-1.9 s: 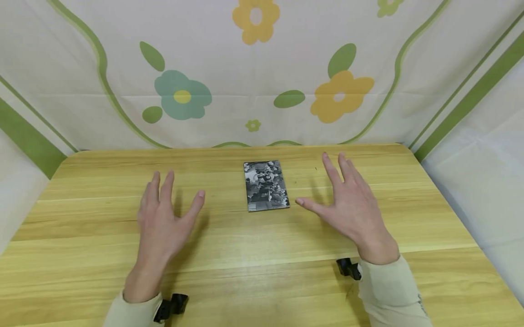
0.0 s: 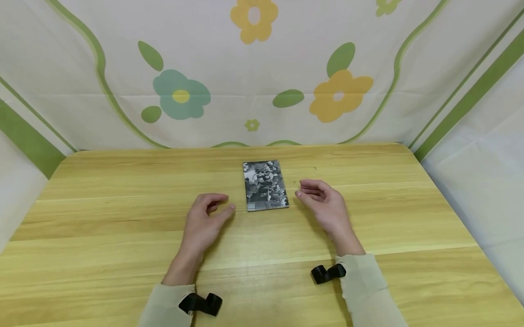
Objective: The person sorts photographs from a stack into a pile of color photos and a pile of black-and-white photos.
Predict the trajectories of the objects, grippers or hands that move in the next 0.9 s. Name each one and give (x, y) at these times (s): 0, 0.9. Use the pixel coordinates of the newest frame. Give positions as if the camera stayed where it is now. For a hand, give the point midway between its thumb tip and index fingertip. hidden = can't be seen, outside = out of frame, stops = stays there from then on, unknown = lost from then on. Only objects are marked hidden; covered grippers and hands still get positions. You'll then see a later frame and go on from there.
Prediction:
left hand: (230, 204) (246, 199)
right hand: (299, 189) (282, 195)

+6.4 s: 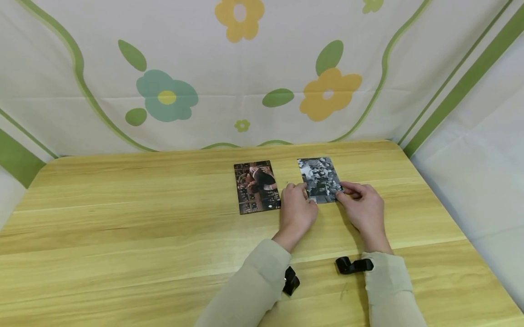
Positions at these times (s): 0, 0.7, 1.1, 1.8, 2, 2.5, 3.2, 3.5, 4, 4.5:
left hand: (309, 194) (307, 189) (267, 184) (222, 196) (228, 200) (239, 202) (239, 203) (239, 202) stops
right hand: (341, 188) (346, 182) (320, 179) (282, 188) (282, 190) (274, 196) stops

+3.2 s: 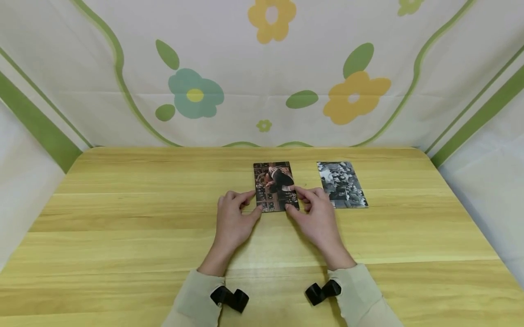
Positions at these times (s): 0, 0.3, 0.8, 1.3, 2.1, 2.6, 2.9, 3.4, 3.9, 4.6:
color photo of an embracing couple: (275, 186) (275, 185) (275, 184) (275, 182) (271, 178) (229, 179) (209, 180) (209, 185) stops
left hand: (258, 201) (258, 200) (257, 198) (255, 197) (249, 192) (207, 191) (185, 193) (187, 199) (188, 200) (184, 191)
right hand: (291, 197) (290, 198) (289, 196) (289, 195) (287, 191) (245, 193) (225, 194) (222, 198) (221, 198) (258, 174)

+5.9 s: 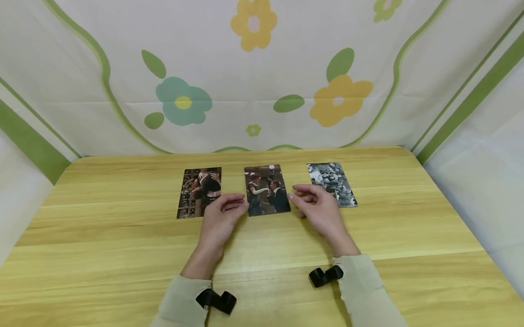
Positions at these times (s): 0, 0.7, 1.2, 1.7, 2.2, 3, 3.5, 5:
color photo of two people facing each other: (267, 190) (267, 190) (267, 190) (266, 189) (266, 185) (263, 180) (250, 180) (200, 192)
left hand: (246, 202) (248, 203) (249, 204) (249, 201) (247, 199) (242, 194) (227, 194) (176, 202)
right hand: (291, 193) (284, 197) (284, 199) (284, 199) (284, 196) (281, 193) (268, 193) (216, 203)

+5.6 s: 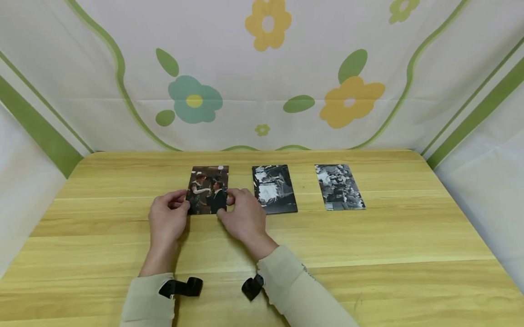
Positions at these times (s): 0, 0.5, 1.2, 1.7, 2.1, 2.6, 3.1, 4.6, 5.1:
left hand: (184, 199) (184, 198) (182, 194) (216, 190) (243, 194) (250, 198) (254, 201) stops
right hand: (222, 201) (221, 201) (216, 202) (235, 191) (281, 186) (302, 186) (295, 193) (290, 196) (290, 195)

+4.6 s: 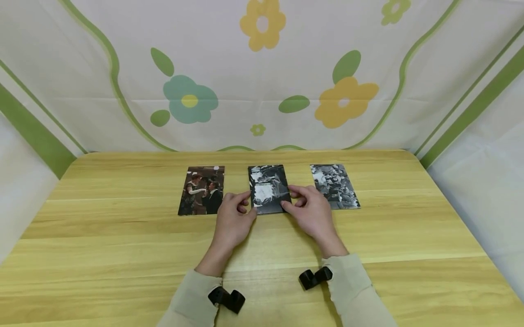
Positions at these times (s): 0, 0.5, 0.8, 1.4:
dark black-and-white photo with a white patch: (269, 189) (270, 187) (269, 184) (267, 176)
left hand: (253, 202) (252, 200) (249, 197) (245, 190)
right hand: (285, 195) (286, 194) (285, 191) (285, 184)

